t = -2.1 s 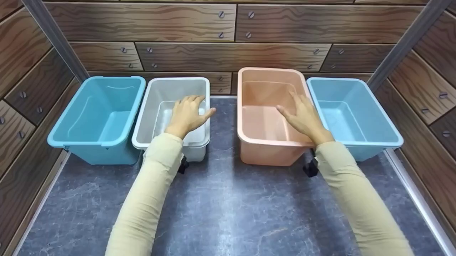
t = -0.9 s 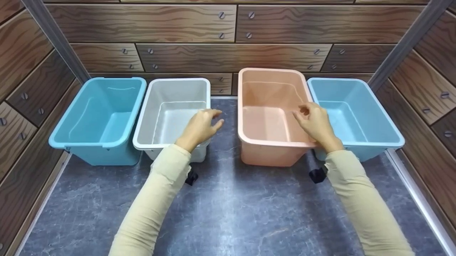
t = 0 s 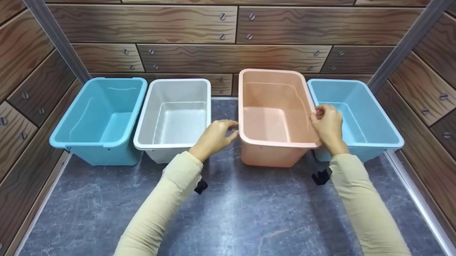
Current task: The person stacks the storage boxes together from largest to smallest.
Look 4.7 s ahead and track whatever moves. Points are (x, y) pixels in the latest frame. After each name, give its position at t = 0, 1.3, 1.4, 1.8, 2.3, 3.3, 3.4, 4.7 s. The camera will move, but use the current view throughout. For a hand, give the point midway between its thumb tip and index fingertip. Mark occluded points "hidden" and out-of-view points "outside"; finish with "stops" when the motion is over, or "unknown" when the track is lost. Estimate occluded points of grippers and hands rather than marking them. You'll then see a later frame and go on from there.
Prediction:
peach plastic storage box: (276, 117) (276, 117) (276, 117) (272, 118) (272, 119) (270, 120) (269, 120) (259, 125)
left hand: (245, 132) (250, 129) (250, 130) (247, 133) (245, 130) (244, 132) (242, 133) (230, 137)
right hand: (318, 115) (319, 119) (319, 118) (316, 120) (313, 121) (312, 122) (311, 123) (301, 126)

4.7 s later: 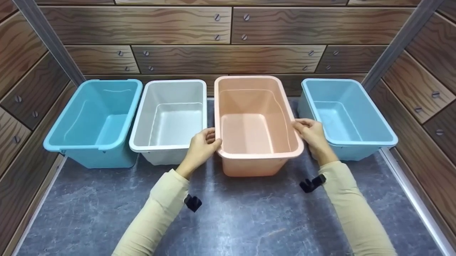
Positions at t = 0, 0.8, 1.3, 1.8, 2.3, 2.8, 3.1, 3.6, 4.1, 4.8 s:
peach plastic storage box: (255, 125) (255, 125) (253, 127) (251, 129) (250, 131) (249, 132) (248, 134) (248, 135) (248, 135) (247, 140)
left hand: (226, 138) (226, 133) (224, 135) (222, 138) (219, 140) (218, 143) (218, 144) (217, 142) (217, 142) (215, 148)
right hand: (297, 125) (295, 124) (294, 126) (293, 128) (291, 131) (290, 132) (290, 134) (290, 129) (288, 130) (289, 136)

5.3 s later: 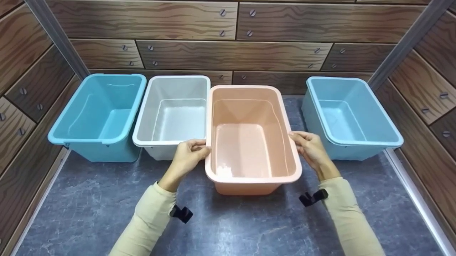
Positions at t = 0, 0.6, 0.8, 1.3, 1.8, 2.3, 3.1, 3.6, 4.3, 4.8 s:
left hand: (217, 149) (217, 152) (216, 153) (215, 153) (214, 152) (208, 150) (190, 143) (177, 140) (157, 140) (148, 142)
right hand: (293, 138) (294, 141) (294, 141) (294, 141) (294, 141) (297, 138) (300, 130) (294, 126) (284, 125) (277, 125)

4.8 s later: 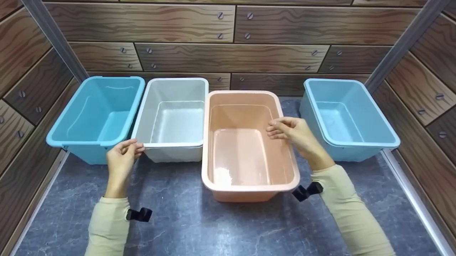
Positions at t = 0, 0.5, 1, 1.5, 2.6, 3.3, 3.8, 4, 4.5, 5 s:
left hand: (146, 144) (140, 148) (141, 147) (143, 145) (149, 146) (146, 145) (141, 149) (142, 146) (137, 142) (136, 142)
right hand: (275, 127) (270, 129) (268, 128) (262, 125) (249, 127) (247, 128) (244, 128) (241, 128) (235, 130) (229, 131)

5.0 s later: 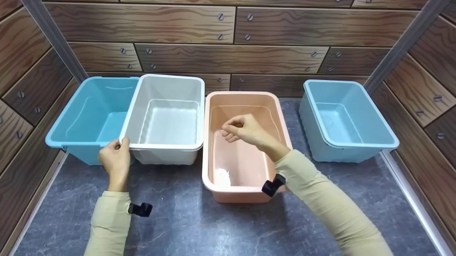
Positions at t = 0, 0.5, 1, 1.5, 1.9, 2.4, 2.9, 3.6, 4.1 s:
right hand: (230, 132) (225, 135) (221, 136) (219, 133) (219, 129) (215, 130) (212, 126) (208, 123) (212, 122)

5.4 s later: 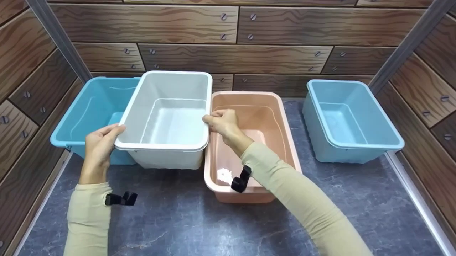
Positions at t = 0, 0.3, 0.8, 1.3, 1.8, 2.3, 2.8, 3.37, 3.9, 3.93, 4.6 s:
white plastic storage box: (169, 119) (167, 120) (167, 119) (166, 118) (164, 117) (163, 116) (162, 115) (161, 115) stops
left hand: (134, 129) (132, 129) (132, 128) (132, 128) (129, 127) (128, 126) (126, 125) (123, 124) (122, 123) stops

